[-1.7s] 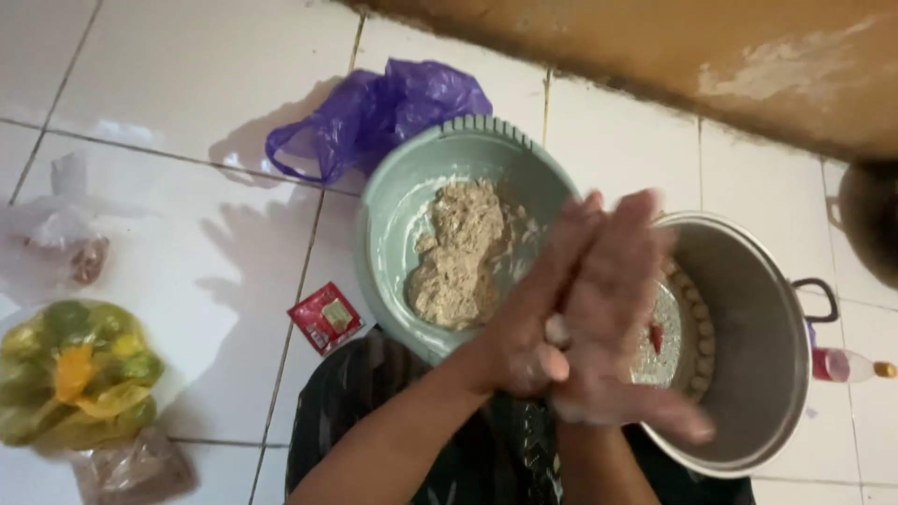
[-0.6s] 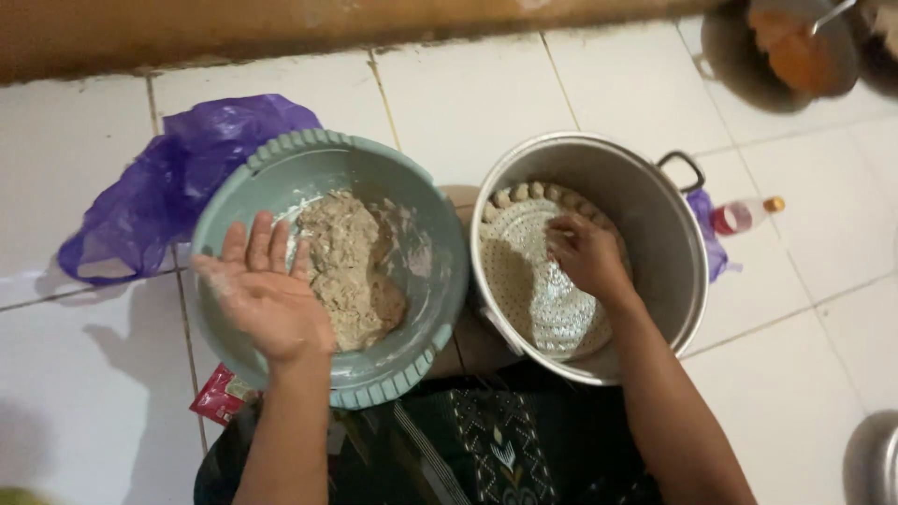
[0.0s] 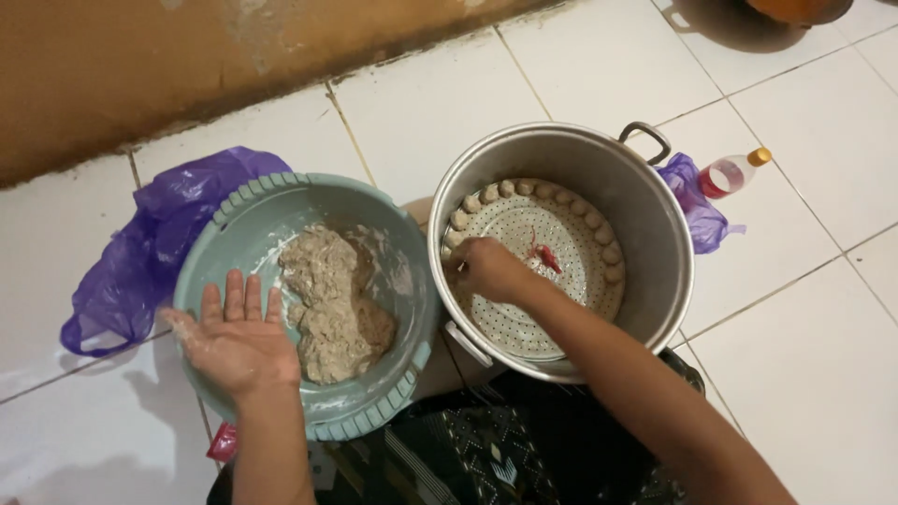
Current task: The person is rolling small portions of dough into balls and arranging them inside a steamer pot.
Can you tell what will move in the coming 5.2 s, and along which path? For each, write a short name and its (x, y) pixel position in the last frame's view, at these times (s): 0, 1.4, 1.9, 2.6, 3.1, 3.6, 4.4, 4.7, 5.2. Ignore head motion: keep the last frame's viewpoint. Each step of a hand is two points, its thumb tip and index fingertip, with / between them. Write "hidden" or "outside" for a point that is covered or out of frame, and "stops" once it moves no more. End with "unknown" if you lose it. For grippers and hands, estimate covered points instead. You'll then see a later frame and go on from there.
left hand: (162, 318)/(209, 287) (157, 322)/(209, 284) (136, 323)/(186, 276) (109, 337)/(167, 281) (110, 332)/(164, 277) (116, 330)/(165, 279) stops
right hand: (454, 282)/(447, 274) (459, 277)/(465, 265) (495, 225)/(495, 217) (373, 337)/(360, 322) (342, 352)/(334, 327) (329, 345)/(335, 321) (361, 348)/(351, 332) (357, 353)/(338, 331) (350, 351)/(339, 342)

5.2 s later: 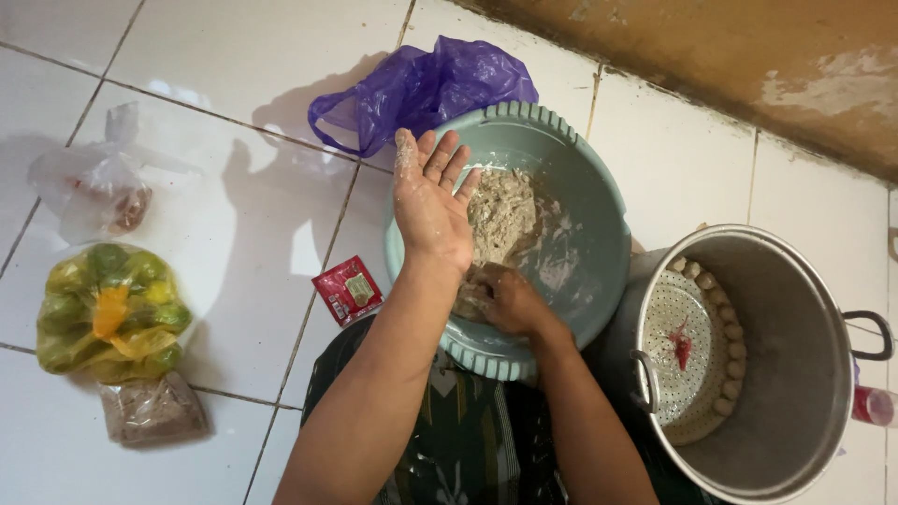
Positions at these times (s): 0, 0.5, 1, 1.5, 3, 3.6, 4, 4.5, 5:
small dough ball: hidden (493, 264) (539, 262) (525, 259) hidden (580, 326) (621, 318) (660, 310) (690, 303)
left hand: (397, 142)/(433, 132) (403, 140)/(434, 131) (491, 151)/(501, 146) (481, 147)/(491, 138) (601, 257)/(624, 190) (639, 337)/(645, 225) (495, 254)/(584, 208) (424, 229)/(518, 176) (427, 218)/(484, 164)
right hand: (476, 297)/(470, 282) (513, 249)/(492, 252) (558, 235)/(540, 255) (524, 245)/(513, 233) (673, 390)/(667, 235) (612, 356)/(613, 245) (568, 358)/(555, 224) (549, 307)/(525, 239) (701, 297)/(694, 276)

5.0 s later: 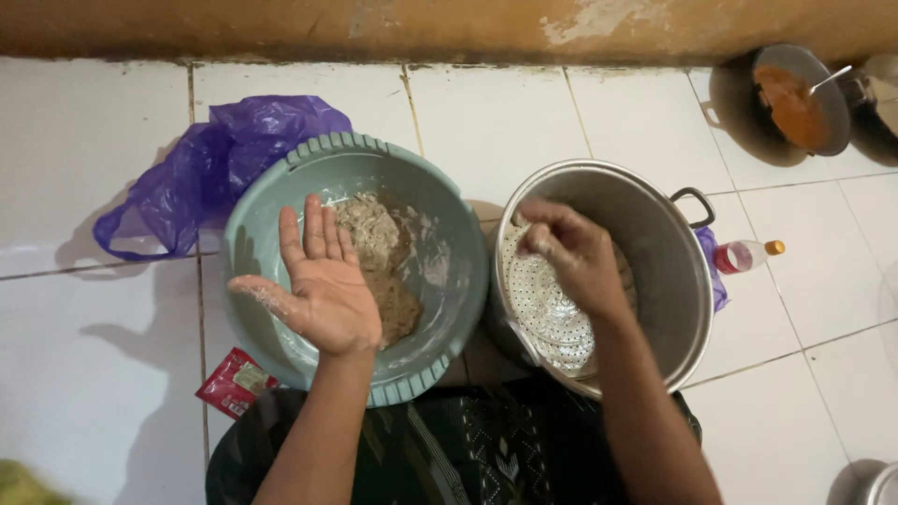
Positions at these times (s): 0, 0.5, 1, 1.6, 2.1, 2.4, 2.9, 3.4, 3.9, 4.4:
small dough ball: (530, 241) (525, 265) (499, 287) (495, 292) (496, 294) (497, 296) (490, 298) stops
left hand: (231, 293)/(286, 207) (225, 257)/(283, 204) (250, 239)/(285, 201) (251, 235)/(288, 204) (239, 240)/(290, 204) stops
right hand: (533, 232)/(525, 216) (521, 276)/(512, 262) (502, 301)/(502, 284) (507, 296)/(499, 284) (507, 297)/(499, 290) (493, 300)/(483, 293) (502, 303)/(495, 296) (499, 307)/(501, 296) (494, 311)/(495, 294) (493, 308)/(489, 298)

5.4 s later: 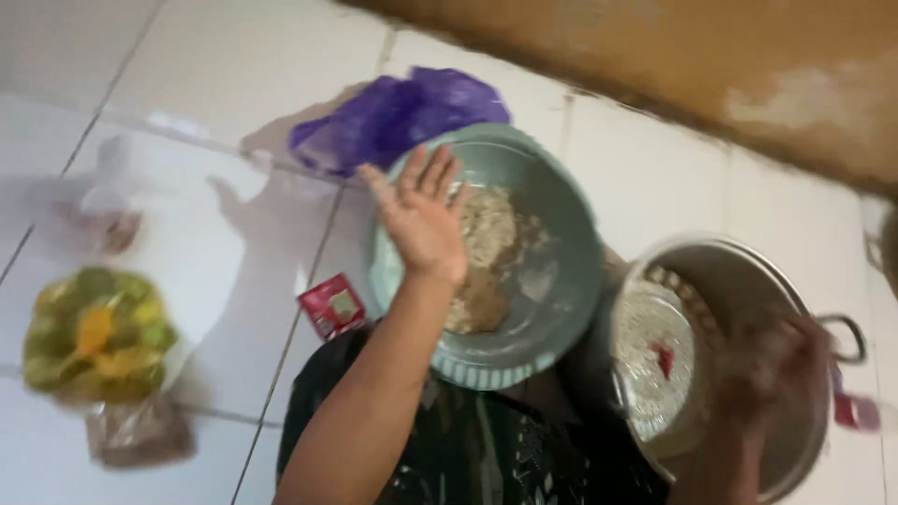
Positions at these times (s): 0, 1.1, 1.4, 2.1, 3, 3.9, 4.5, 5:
left hand: (361, 175)/(425, 145) (323, 163)/(388, 132) (331, 161)/(396, 131) (323, 165)/(387, 134) (321, 165)/(386, 135) (530, 294)/(535, 254) (535, 277)/(538, 271) (530, 304)/(533, 266)
right hand: (775, 341)/(773, 330) (484, 271)/(495, 270) (464, 308)/(489, 291) (458, 309)/(467, 279) (491, 325)/(486, 312) (552, 270)/(552, 259) (560, 280)/(553, 275) (547, 279)/(546, 274)

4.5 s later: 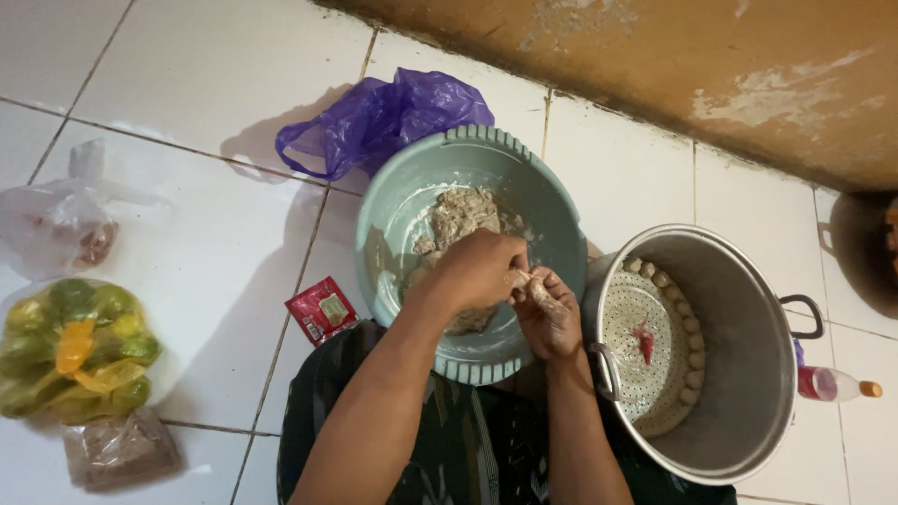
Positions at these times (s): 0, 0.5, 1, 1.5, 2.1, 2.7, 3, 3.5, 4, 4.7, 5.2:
left hand: (517, 280)/(520, 274) (514, 307)/(514, 270) (482, 257)/(501, 255) (497, 268)/(498, 266) (473, 261)/(487, 267) (505, 283)/(513, 277) (489, 279)/(495, 283) (458, 270)/(461, 266) (450, 262)/(456, 255) (519, 231)/(516, 223) (561, 287)/(588, 213)
right hand: (539, 283)/(532, 278) (525, 282)/(524, 278) (568, 276)/(537, 269) (534, 271)/(518, 267) (524, 277)/(520, 274) (519, 279)/(511, 280) (518, 280)/(506, 288) (515, 279)/(510, 284) (535, 268)/(524, 296) (567, 275)/(542, 301) (631, 290)/(583, 212)

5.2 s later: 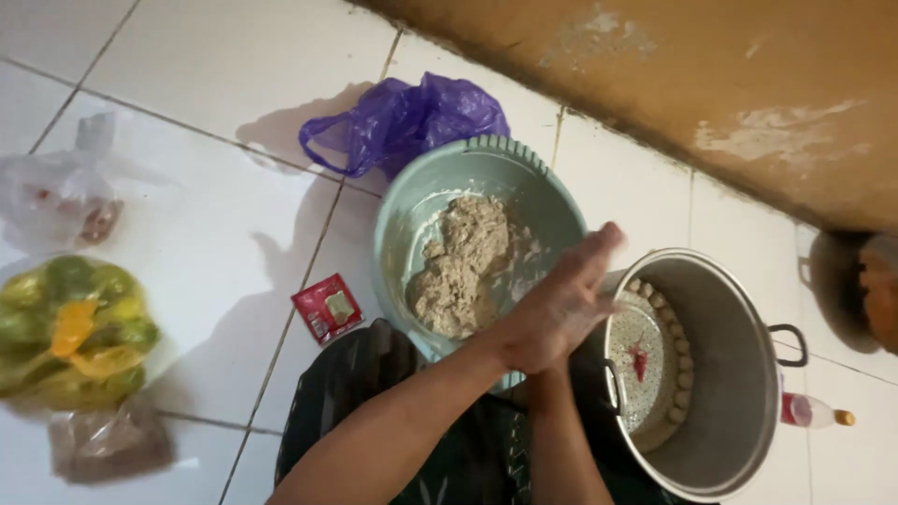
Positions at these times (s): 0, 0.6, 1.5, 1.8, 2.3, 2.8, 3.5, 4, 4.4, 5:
small dough ball: hidden hidden (588, 332) (507, 330) (683, 341) (619, 357) (577, 371) (574, 374) (570, 379) hidden
left hand: (596, 300)/(621, 232) (593, 277)/(614, 207) (573, 359)/(651, 240) (433, 248)/(504, 172) (403, 223)/(514, 184) (521, 225)/(530, 178) (509, 212)/(531, 176) (481, 208)/(525, 183) (457, 199)/(520, 181) (375, 161)/(435, 137)
right hand: (652, 311)/(613, 231) (708, 418)/(704, 258) (723, 473)/(700, 273) (497, 334)/(497, 301) (682, 346)/(686, 317) (604, 365)/(601, 343) (577, 381)/(575, 375) (575, 380)/(577, 369) (573, 384)/(581, 374) (717, 383)/(721, 367)

